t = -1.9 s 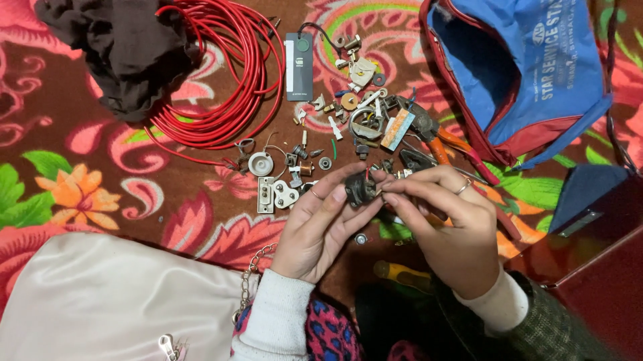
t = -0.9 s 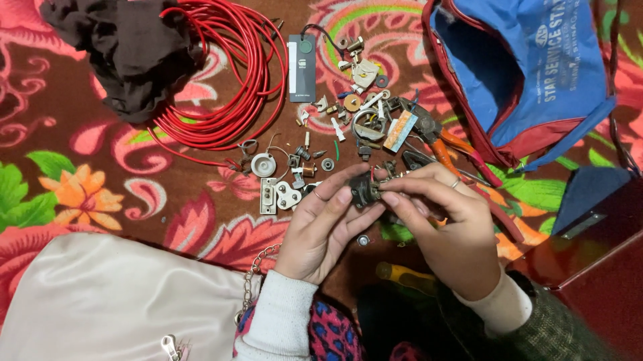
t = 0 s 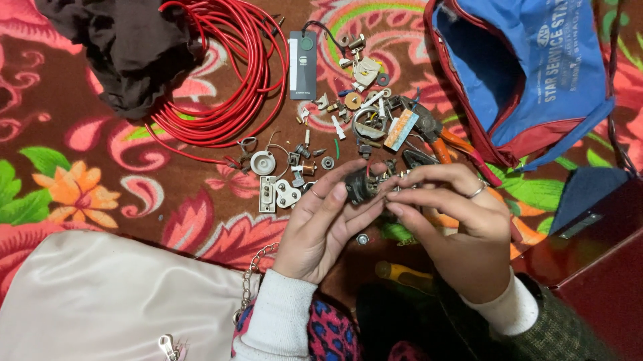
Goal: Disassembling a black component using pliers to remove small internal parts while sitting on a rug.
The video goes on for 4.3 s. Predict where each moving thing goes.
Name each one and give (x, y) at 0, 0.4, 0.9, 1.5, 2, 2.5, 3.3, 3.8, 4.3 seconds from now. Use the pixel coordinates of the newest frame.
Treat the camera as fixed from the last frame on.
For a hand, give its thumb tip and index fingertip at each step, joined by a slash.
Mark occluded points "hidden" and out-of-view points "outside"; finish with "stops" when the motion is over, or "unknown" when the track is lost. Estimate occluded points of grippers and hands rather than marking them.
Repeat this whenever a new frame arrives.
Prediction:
small black round electrical component: (361, 187) (358, 189) (367, 191) (368, 191) (368, 190) (367, 188) (381, 197) (377, 189) (375, 187)
left hand: (343, 190)/(363, 166) (340, 188)/(366, 167) (348, 193)/(370, 170) (353, 197)/(367, 172) (355, 196)/(367, 171) (353, 193)/(365, 169) (371, 200)/(380, 177) (367, 193)/(377, 173) (362, 191)/(373, 172)
right hand: (394, 202)/(395, 194) (382, 214)/(378, 205) (393, 197)/(395, 187) (391, 197)/(394, 186) (389, 191)/(393, 189) (387, 197)/(390, 187) (402, 207)/(402, 203) (398, 195)/(398, 206) (393, 201)/(394, 191)

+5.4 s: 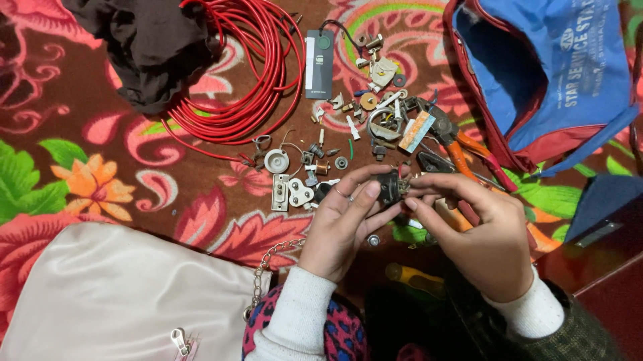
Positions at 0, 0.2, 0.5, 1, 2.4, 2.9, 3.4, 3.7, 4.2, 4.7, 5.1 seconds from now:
small black round electrical component: (389, 187) (391, 188) (392, 188) (393, 189) (379, 195) (335, 180) (334, 178) (337, 180) (347, 181) stops
large pliers with dark red handles: (436, 165) (436, 165) (436, 165) (436, 165) (460, 199) (468, 204) (428, 256) (416, 255) (413, 252) (410, 255) (408, 255)
left hand: (376, 187)/(387, 170) (378, 189)/(389, 172) (379, 190)/(389, 171) (383, 191)/(391, 173) (360, 185)/(372, 187) (316, 173)/(327, 165) (311, 169)/(337, 165) (317, 169)/(340, 168) (330, 171)/(354, 168) stops
right hand: (409, 203)/(414, 185) (410, 198)/(413, 189) (410, 195)/(412, 185) (410, 199)/(416, 193) (472, 232)/(474, 204) (492, 239)/(488, 236) (449, 296)/(407, 288) (449, 323)/(405, 283) (447, 314)/(413, 250) (449, 321)/(410, 263) (452, 325)/(424, 314)

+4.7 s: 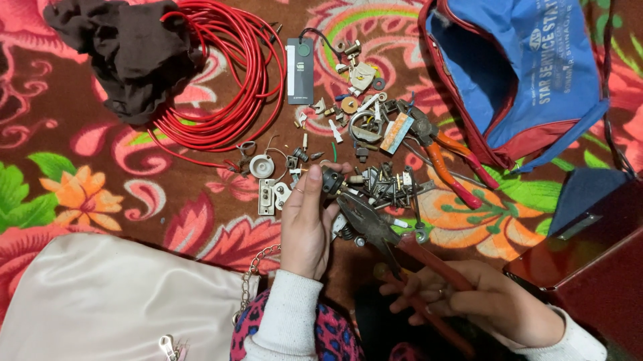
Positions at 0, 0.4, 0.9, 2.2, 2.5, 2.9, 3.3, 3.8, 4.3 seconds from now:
small black round electrical component: (333, 182) (333, 182) (328, 182) (329, 179) (331, 177) (326, 179) (331, 179) (315, 193) (323, 188)
large pliers with dark red handles: (395, 250) (393, 250) (387, 255) (386, 257) (387, 257) (385, 258) (388, 254) (384, 264) (383, 256)
left hand: (314, 171)/(338, 168) (315, 171)/(339, 170) (310, 170)/(337, 171) (306, 174)/(332, 153) (330, 180)/(328, 158) (331, 180)/(331, 161) (317, 181)/(326, 161) (305, 188)/(308, 178) (315, 178)/(313, 167)
right hand: (433, 313)/(396, 258) (437, 317)/(410, 307) (428, 317)/(427, 306) (429, 312)/(423, 306) (432, 311)/(428, 306) (426, 308)/(427, 302) (431, 309)/(414, 306) (432, 319)/(429, 306) (421, 298)/(417, 302)

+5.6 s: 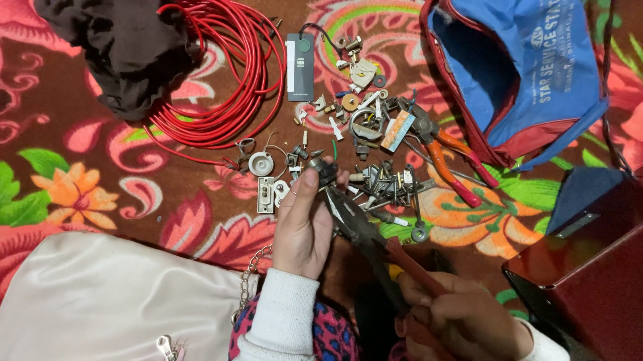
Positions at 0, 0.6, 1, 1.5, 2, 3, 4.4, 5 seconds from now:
small black round electrical component: (323, 171) (334, 174) (330, 172) (314, 173) (311, 170) (260, 192) (307, 173) (318, 174)
large pliers with dark red handles: (383, 256) (388, 243) (387, 253) (381, 253) (377, 249) (340, 229) (402, 240) (382, 241)
left hand: (310, 175)/(327, 162) (325, 171)/(343, 161) (318, 170)/(344, 161) (299, 165)/(317, 171) (294, 166)/(320, 157) (248, 189)/(256, 182) (291, 163)/(331, 151) (301, 164)/(328, 160)
right hand: (436, 329)/(431, 304) (429, 281)/(394, 234) (429, 310)/(432, 293) (429, 325)/(379, 269) (414, 314)/(382, 242) (457, 217)/(376, 221) (430, 294)/(399, 273) (424, 297)/(383, 268)

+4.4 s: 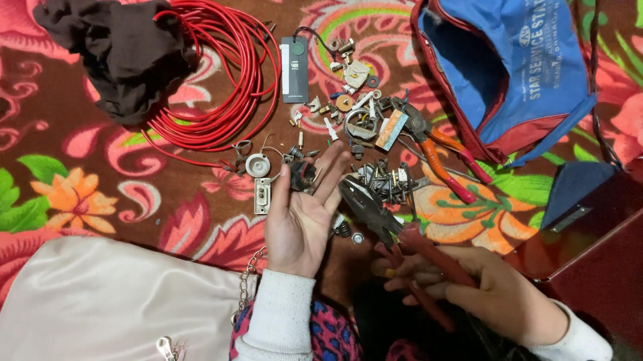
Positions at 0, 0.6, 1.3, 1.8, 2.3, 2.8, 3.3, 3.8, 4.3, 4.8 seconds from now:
small black round electrical component: (302, 174) (312, 175) (313, 171) (315, 173) (308, 171) (302, 169) (303, 170) (288, 170) stops
large pliers with dark red handles: (397, 239) (378, 240) (376, 246) (377, 247) (370, 249) (372, 248) (368, 252) (492, 191) (526, 229) (488, 216)
left hand: (286, 165)/(325, 152) (296, 166)/(322, 161) (297, 166)/(326, 165) (299, 166)/(332, 164) (290, 166)/(316, 161) (284, 166)/(308, 159) (286, 167)/(310, 158) (269, 165)/(291, 154) (273, 165)/(295, 155) (275, 165)/(296, 159)
right hand: (425, 292)/(395, 271) (420, 295)/(379, 267) (411, 295)/(410, 287) (416, 299)/(417, 285) (401, 302)/(408, 291) (415, 302)/(386, 287) (432, 334)/(394, 302) (449, 220)/(470, 247) (474, 237)/(445, 212) (457, 205)/(428, 194)

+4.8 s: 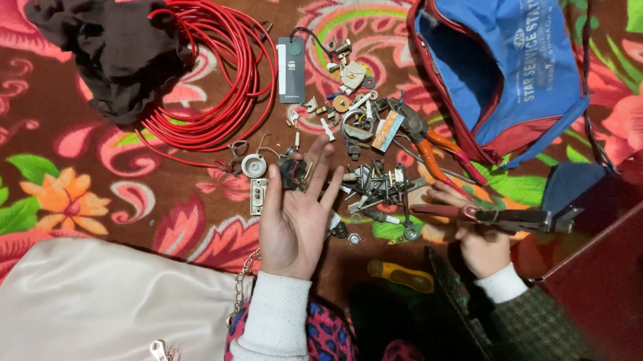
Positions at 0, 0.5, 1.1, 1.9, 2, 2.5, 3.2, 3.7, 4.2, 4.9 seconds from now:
small black round electrical component: (292, 173) (298, 171) (312, 173) (313, 173) (312, 173) (313, 173) (317, 172) (323, 174) (323, 173) (330, 176)
large pliers with dark red handles: (487, 217) (443, 197) (390, 228) (389, 226) (388, 226) (388, 225) (387, 227) (387, 235) (382, 237) (382, 240)
left hand: (274, 166)/(296, 160) (280, 164)/(302, 157) (295, 165)/(317, 160) (297, 166)/(320, 163) (298, 167)/(319, 163) (297, 166)/(319, 168) (304, 167)/(320, 168) (309, 168)/(328, 166) (309, 168)/(331, 167) (318, 172)/(338, 171)
right hand: (456, 205)/(427, 195) (456, 266)/(461, 262) (421, 261)/(389, 234) (426, 273)/(395, 228) (427, 272)/(395, 224) (424, 266)/(394, 223) (417, 270)/(412, 203) (417, 277)/(394, 227) (410, 273)/(378, 233) (415, 288)/(381, 235)

